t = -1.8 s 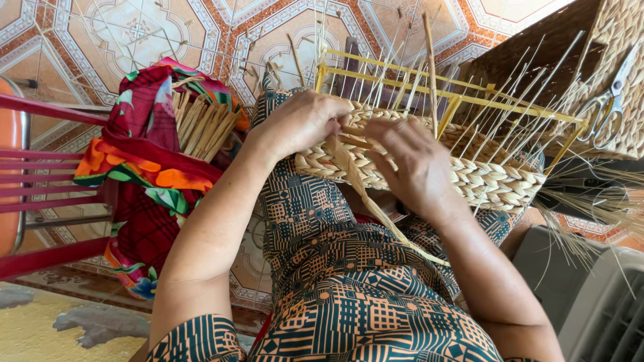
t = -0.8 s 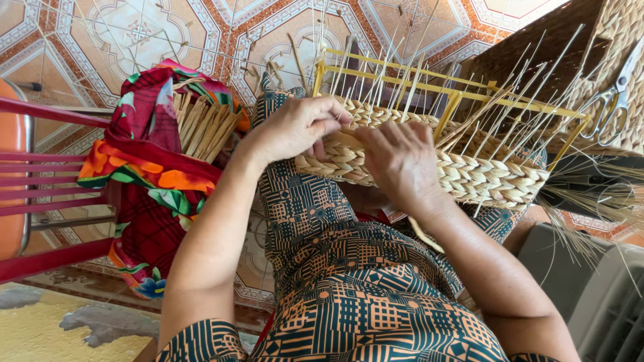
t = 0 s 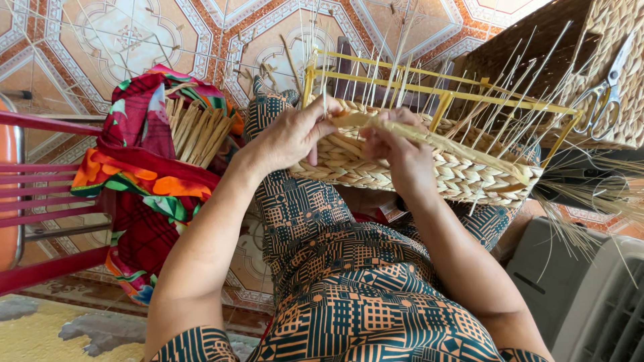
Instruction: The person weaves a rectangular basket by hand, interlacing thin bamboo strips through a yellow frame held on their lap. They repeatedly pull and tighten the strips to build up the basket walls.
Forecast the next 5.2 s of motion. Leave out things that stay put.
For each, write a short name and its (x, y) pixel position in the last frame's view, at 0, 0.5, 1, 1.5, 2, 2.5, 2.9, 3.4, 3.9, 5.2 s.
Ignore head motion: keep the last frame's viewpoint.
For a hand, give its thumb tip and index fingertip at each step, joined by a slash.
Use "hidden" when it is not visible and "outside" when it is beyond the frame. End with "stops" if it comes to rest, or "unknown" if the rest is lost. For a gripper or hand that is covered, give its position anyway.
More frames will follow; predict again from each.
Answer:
pale dried weaving strand: (433, 141) (446, 190) (453, 191) (465, 185) (480, 176) (453, 208) (478, 213) (453, 219) (464, 124) (459, 170)
tan dried weaving strand: (347, 146) (360, 175) (359, 162) (392, 157) (444, 107) (442, 91) (390, 153) (430, 159) (378, 150) (377, 167)
left hand: (334, 126)/(336, 118) (345, 138)/(350, 129) (341, 125)/(340, 106) (352, 137)/(356, 139) (351, 129)/(347, 128) (358, 130)/(359, 125) (362, 139)/(367, 135) (356, 126)/(355, 117) (363, 134)/(356, 132) (368, 125)/(369, 114)
right hand: (375, 125)/(372, 129) (361, 147)/(372, 133) (359, 179)/(381, 152) (381, 157)/(387, 152) (391, 162)/(386, 152) (382, 157)/(375, 156) (382, 160)/(402, 152) (378, 178)/(381, 167) (394, 149)/(396, 141) (388, 183)/(405, 168)

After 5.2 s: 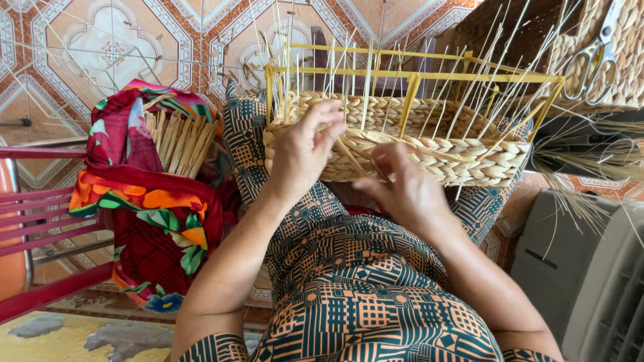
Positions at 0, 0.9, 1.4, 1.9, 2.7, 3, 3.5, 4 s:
pale dried weaving strand: (438, 156) (393, 169) (400, 137) (401, 153) (474, 95) (514, 136) (512, 145) (512, 145)
tan dried weaving strand: (352, 161) (424, 97) (398, 179) (384, 154) (389, 197) (392, 197) (381, 164) (445, 118)
left hand: (338, 119)/(338, 107) (354, 128)/(354, 121) (364, 129)/(370, 126) (366, 136)/(371, 122) (374, 131)/(373, 132) (380, 136)/(387, 134) (374, 125)/(375, 113) (393, 138)/(384, 134)
right hand: (366, 177)/(383, 158) (384, 132)/(382, 135) (395, 148)/(409, 138) (411, 171)/(413, 153) (416, 137)/(407, 137) (427, 151)/(440, 136) (400, 180)/(421, 152) (421, 137)/(431, 130)

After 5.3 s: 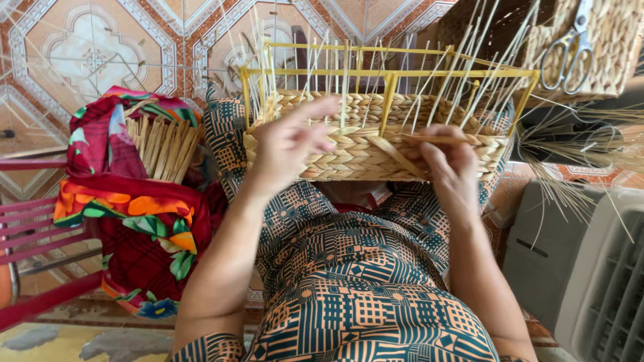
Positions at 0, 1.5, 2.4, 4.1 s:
red floral cloth: (131, 201) (129, 215) (140, 222) (149, 222)
pale dried weaving strand: (397, 156) (413, 154) (409, 154) (424, 171)
left hand: (318, 126)/(324, 103) (82, 174)/(35, 174) (85, 182)/(55, 181) (373, 133)/(371, 123)
right hand: (425, 146)/(424, 137) (454, 190)/(450, 172) (445, 190)/(441, 170) (607, 207)/(636, 199)

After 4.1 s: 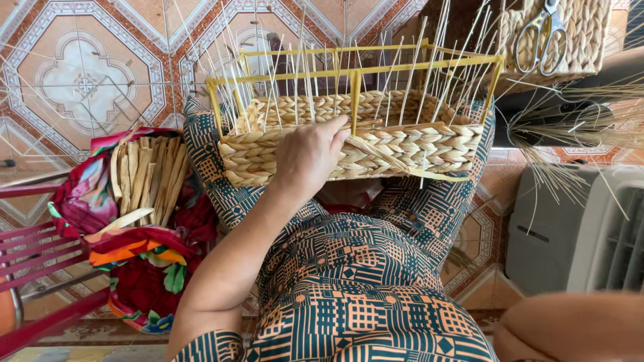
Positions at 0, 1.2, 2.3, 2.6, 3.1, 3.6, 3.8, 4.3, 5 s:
pale dried weaving strand: (402, 166) (369, 148) (421, 72) (413, 89) (421, 127) (440, 131) (439, 134) (482, 131) (459, 166)
long golden dried weaving strand: hidden (472, 166) (475, 189) (397, 170) (404, 198) (409, 205) (409, 201) (481, 158) (485, 73)
left hand: (348, 132)/(346, 122) (340, 116)/(342, 134) (365, 125)/(366, 123) (359, 128)/(360, 123) (368, 121)/(365, 121) (372, 133)/(378, 132) (371, 126)/(376, 124) (374, 140)/(380, 140) (372, 131)/(375, 129)
right hand: (571, 187)/(597, 177) (360, 127)/(362, 120) (389, 144)/(382, 140) (398, 107)/(393, 106) (424, 144)/(404, 118) (414, 144)/(422, 132) (422, 136)/(429, 130) (401, 148)/(409, 145) (387, 130)/(386, 126)

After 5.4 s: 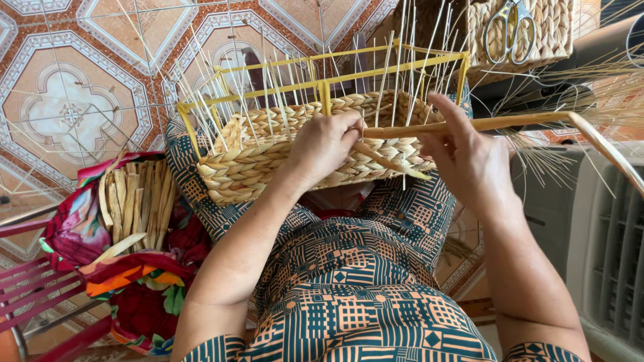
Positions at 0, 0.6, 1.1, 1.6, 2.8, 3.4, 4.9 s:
pale dried weaving strand: (392, 164) (392, 164) (392, 164) (392, 164) (392, 164) (389, 170) (474, 127)
long golden dried weaving strand: (493, 123) (416, 151) (450, 150) stops
thin bamboo stick: hidden hidden hidden hidden (569, 194) (407, 107) (378, 84)
left hand: (359, 131)/(361, 133) (318, 134)/(317, 106) (288, 165)/(292, 158) (289, 175)/(293, 167) (436, 222)/(446, 206) (364, 153)/(369, 148) (372, 130)/(367, 137)
right hand: (421, 133)/(431, 96) (445, 173)/(433, 165) (507, 146)/(508, 135) (498, 114)/(531, 102) (492, 219)/(498, 191) (479, 58)/(475, 51) (397, 127)/(399, 124)

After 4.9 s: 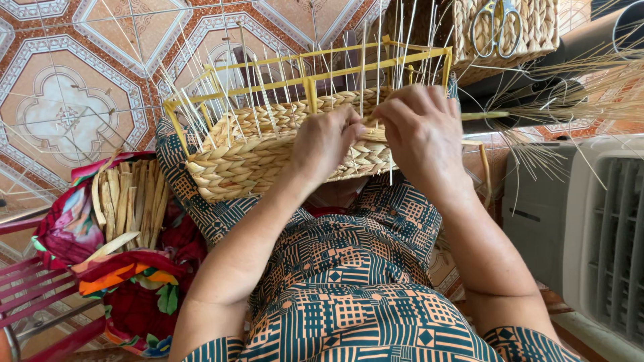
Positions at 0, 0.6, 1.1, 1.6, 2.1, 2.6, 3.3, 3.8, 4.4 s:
pale dried weaving strand: (458, 116) (399, 83) (424, 112) (422, 107) (459, 90) (344, 179) (397, 159) (397, 159) hidden
long golden dried weaving strand: (468, 144) (392, 170) (386, 153) (390, 156) (499, 122) (456, 56) (493, 130) (431, 132) (420, 116)
thin bamboo stick: (362, 75) (355, 80) (350, 83) (364, 77) hidden hidden hidden hidden hidden
left hand: (361, 125)/(356, 132) (355, 124)/(354, 122) (363, 122)/(364, 120) (367, 119)/(363, 113) (381, 129)/(373, 128) (370, 120)/(363, 119) (376, 113)/(375, 120) (374, 115)/(378, 104) (386, 124)/(387, 125)
right hand: (383, 118)/(384, 115) (384, 135)/(378, 137) (380, 134)/(390, 127) (379, 161)/(399, 121) (393, 132)/(396, 127) (374, 171)/(381, 172) (416, 122)/(410, 111) (424, 130)/(430, 115) (423, 112)/(414, 100)

